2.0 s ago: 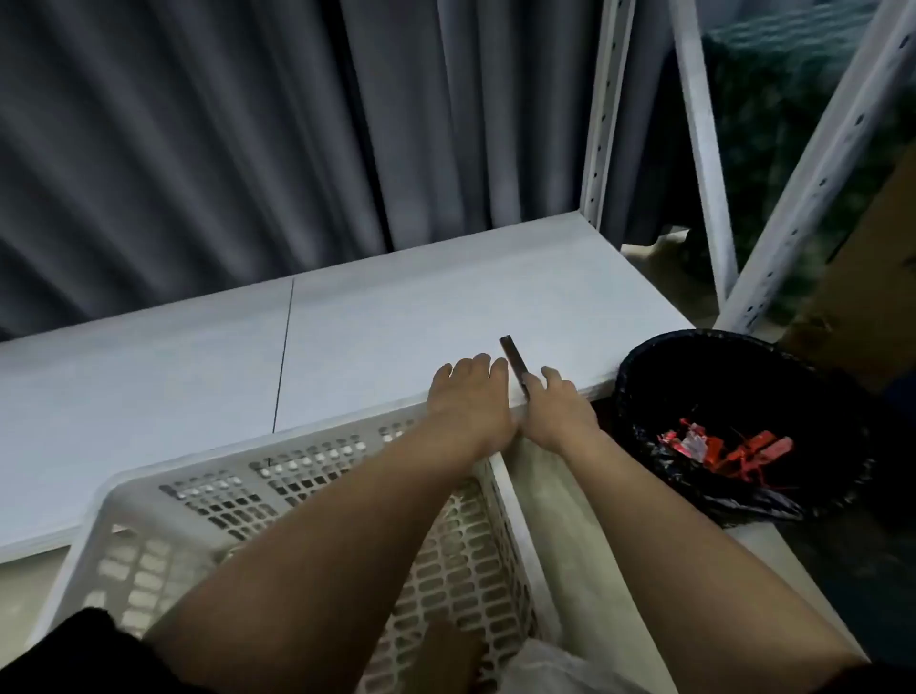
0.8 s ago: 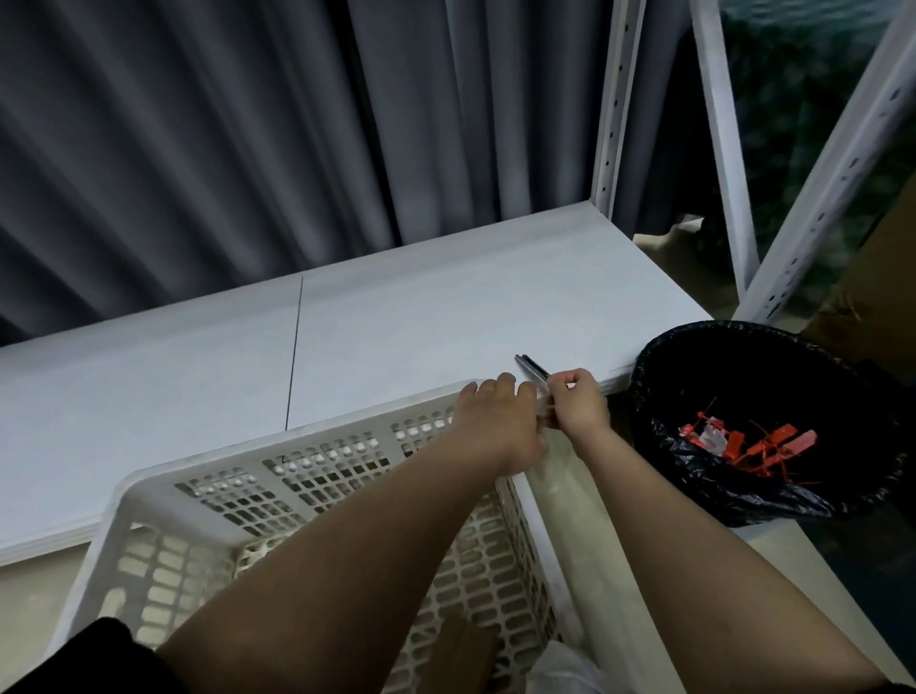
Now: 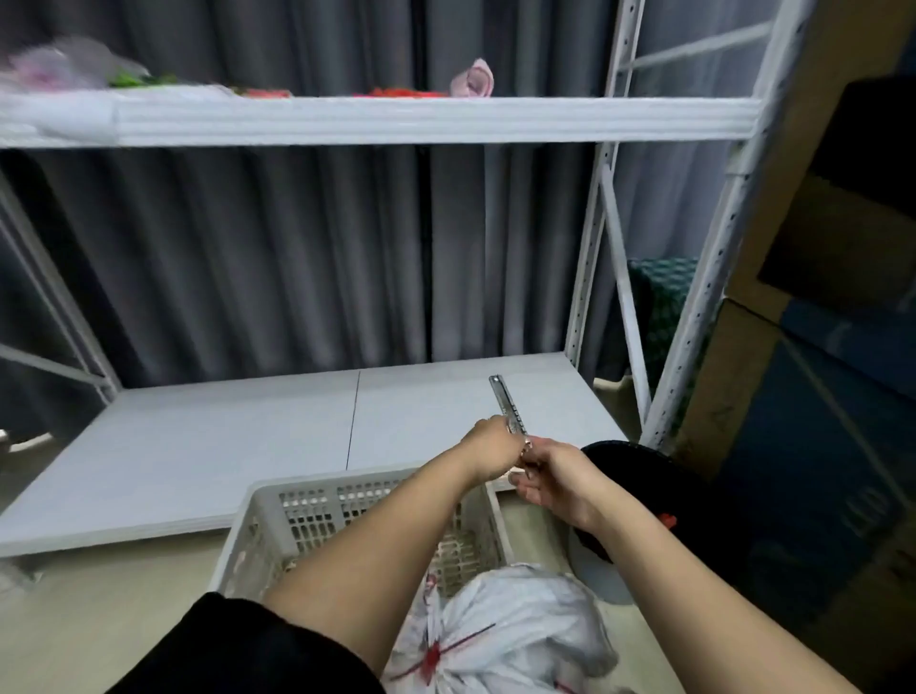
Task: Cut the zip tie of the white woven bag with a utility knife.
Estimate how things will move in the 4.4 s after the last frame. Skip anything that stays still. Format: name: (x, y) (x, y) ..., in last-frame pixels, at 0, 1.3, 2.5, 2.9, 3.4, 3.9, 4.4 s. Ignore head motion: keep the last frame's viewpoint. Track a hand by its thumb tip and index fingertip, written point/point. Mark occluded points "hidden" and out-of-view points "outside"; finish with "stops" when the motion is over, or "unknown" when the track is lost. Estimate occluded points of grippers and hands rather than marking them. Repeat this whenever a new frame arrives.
metal utility knife: (511, 416) (410, 600) (409, 651) (409, 645) (411, 645) (418, 649) (480, 631)
white woven bag with red print: (494, 637) (494, 637) (494, 637) (494, 637) (494, 637) (494, 637) outside
left hand: (529, 442)/(527, 448) (406, 581)/(443, 561) (392, 608)/(433, 593) (394, 610)/(439, 596) (400, 619)/(445, 609) (407, 626)/(435, 631) (377, 634)/(387, 598)
right hand: (521, 460)/(508, 442) (434, 652)/outside (419, 676)/outside (419, 658)/outside (429, 652)/outside (429, 655)/outside (472, 668)/(456, 683)

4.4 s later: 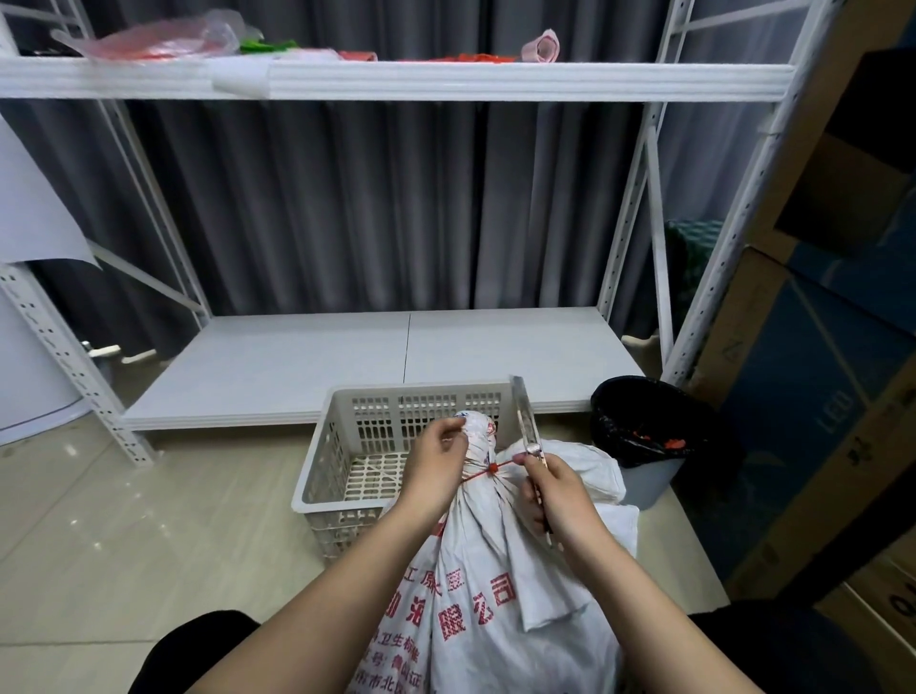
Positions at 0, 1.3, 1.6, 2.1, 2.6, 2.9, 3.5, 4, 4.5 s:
metal utility knife: (530, 435) (535, 466) (552, 469) (537, 475) (533, 471) (534, 478) (520, 526) (530, 556) (532, 556)
white woven bag with red print: (484, 580) (482, 613) (474, 618) (480, 614) (472, 607) (475, 608) (484, 614) (485, 619) (490, 626)
left hand: (461, 432)/(465, 419) (484, 463)/(482, 495) (490, 482)/(476, 470) (487, 463)/(470, 485) (485, 474)/(469, 478) (480, 472)/(473, 486) (480, 468)/(472, 473) (477, 470)/(473, 473) (484, 464)/(476, 463)
right hand: (523, 455)/(512, 463) (485, 515)/(517, 502) (495, 517)/(520, 500) (492, 510)/(513, 512) (484, 508)/(510, 500) (477, 520)/(515, 508) (540, 546)/(526, 587) (551, 561)/(539, 607) (552, 558)/(547, 608)

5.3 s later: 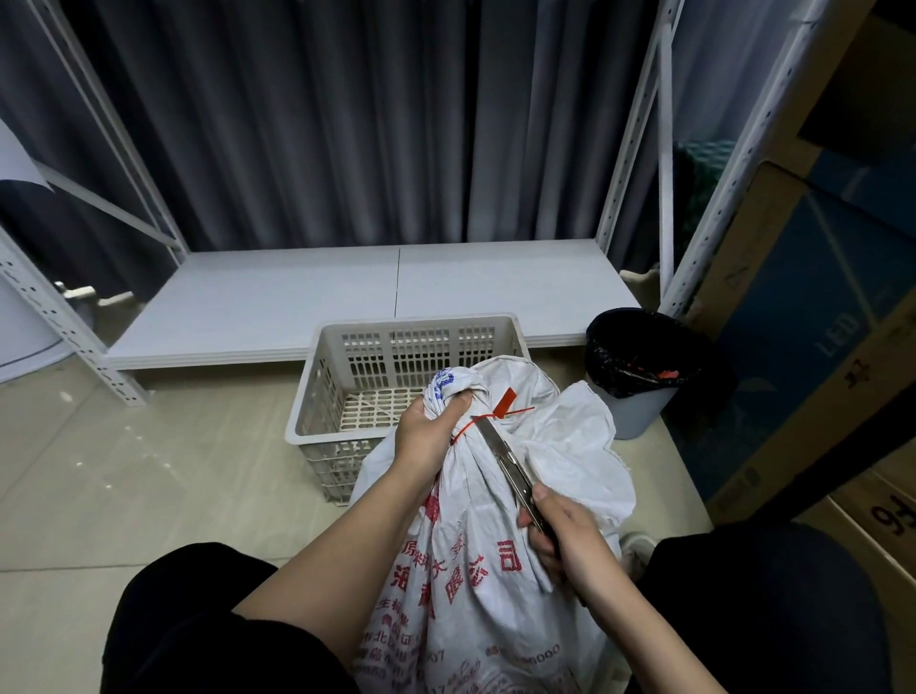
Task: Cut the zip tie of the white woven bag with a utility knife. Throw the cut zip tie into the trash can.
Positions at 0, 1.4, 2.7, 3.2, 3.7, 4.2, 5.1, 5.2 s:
metal utility knife: (512, 472) (497, 449) (509, 460) (535, 433) (519, 361) (510, 310) (701, 335) (707, 335)
white woven bag with red print: (479, 541) (472, 537) (482, 534) (488, 518) (483, 515) (480, 511) (523, 456) (523, 456)
red zip tie: (494, 415) (494, 415) (494, 415) (494, 415) (496, 402) (482, 330) (683, 286) (691, 284)
left hand: (469, 393)/(462, 394) (474, 394)/(470, 395) (482, 382)/(470, 397) (455, 367)/(440, 380) (460, 386)/(446, 374) (485, 430)/(455, 353) (620, 299)/(617, 296) (630, 304)/(620, 298)
right hand: (535, 482)/(520, 522) (498, 467)/(512, 495) (515, 475)/(532, 521) (541, 445)/(534, 507) (497, 384)/(502, 389) (489, 330)/(491, 334) (680, 310)/(675, 317) (687, 315)/(684, 318)

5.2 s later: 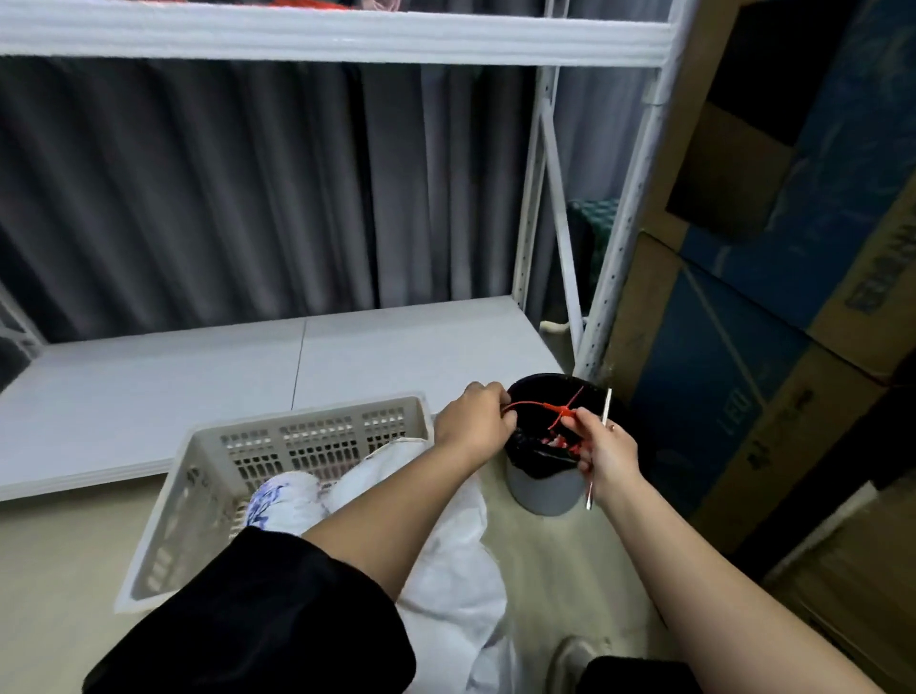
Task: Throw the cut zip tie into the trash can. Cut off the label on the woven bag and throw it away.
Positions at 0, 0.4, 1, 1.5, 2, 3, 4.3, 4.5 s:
metal utility knife: (601, 434) (589, 413) (497, 543) (475, 403) (451, 448) (365, 438) (380, 407) (363, 438)
white woven bag with red print: (437, 572) (437, 572) (407, 622) (378, 607) (365, 612) (346, 646) (336, 655) (335, 652)
red zip tie: (555, 409) (571, 393) hidden hidden hidden hidden hidden hidden
red and white label: hidden hidden hidden hidden hidden hidden (341, 446) (321, 456)
left hand: (514, 406)/(506, 396) (516, 412)/(508, 400) (437, 506)/(420, 465) (395, 548)/(359, 471) (278, 617)/(285, 543) (344, 555)/(234, 444) (304, 471)/(299, 393) (291, 459)/(283, 434)
right hand: (579, 410)/(575, 416) (570, 405)/(571, 399) (447, 550)/(473, 555) (436, 441)/(471, 431) (419, 429)/(449, 466) (308, 471)/(348, 460) (341, 450)/(375, 436) (338, 489)/(344, 455)

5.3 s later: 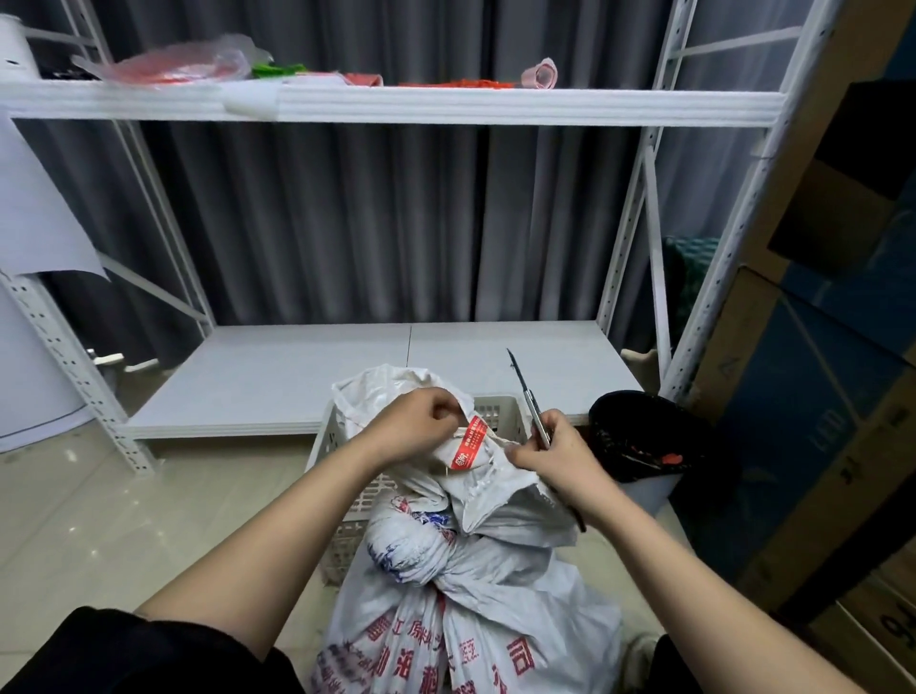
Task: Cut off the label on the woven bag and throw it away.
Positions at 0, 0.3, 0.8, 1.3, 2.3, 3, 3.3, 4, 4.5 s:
metal utility knife: (535, 418) (530, 410) (522, 402) (520, 430) (503, 443) (530, 426) (538, 417) (643, 501) (649, 549)
white woven bag with red print: (465, 565) (456, 569) (460, 569) (461, 569) (463, 567) (462, 564) (465, 562) (464, 499) (464, 499)
red and white label: (467, 444) (474, 433) (470, 436) (471, 440) (479, 440) (460, 427) (459, 411) hidden hidden
left hand: (450, 417)/(466, 413) (487, 442)/(473, 407) (477, 451)/(468, 411) (480, 450)/(469, 409) (484, 450)/(479, 407) (476, 440)/(464, 416) (460, 414)/(465, 377) (610, 498)/(605, 467) (637, 565)/(634, 551)
right hand: (506, 452)/(527, 434) (510, 444)/(526, 428) (540, 422)/(541, 419) (533, 435)/(528, 415) (539, 436)/(531, 433) (544, 430)/(551, 415) (546, 431)/(545, 442) (612, 481)/(622, 485) (645, 573)/(644, 587)

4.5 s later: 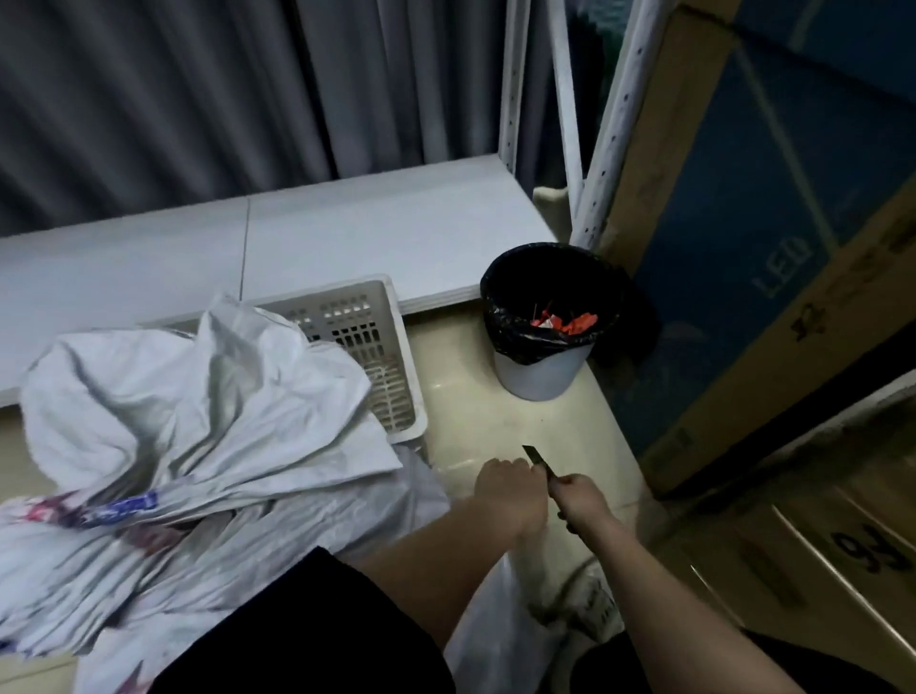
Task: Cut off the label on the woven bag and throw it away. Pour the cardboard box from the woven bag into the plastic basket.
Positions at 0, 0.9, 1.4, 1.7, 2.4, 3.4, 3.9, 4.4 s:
metal utility knife: (545, 469) (522, 511) (513, 532) stops
white woven bag with red print: (250, 494) (250, 494) (250, 494) (250, 494) (250, 494) (219, 580) (261, 562) (229, 548)
left hand: (531, 491)/(531, 467) (515, 515)/(502, 495) (519, 495)/(506, 476) (507, 459)/(492, 425) (383, 421)/(371, 370) outside (88, 623)/(132, 575) outside
right hand: (549, 479)/(548, 498) (532, 538)/(543, 533) (525, 475)/(524, 484) (549, 388)/(547, 392) (480, 327)/(476, 345) outside/(148, 486) (168, 444)/(214, 428) (99, 430)/(42, 470)

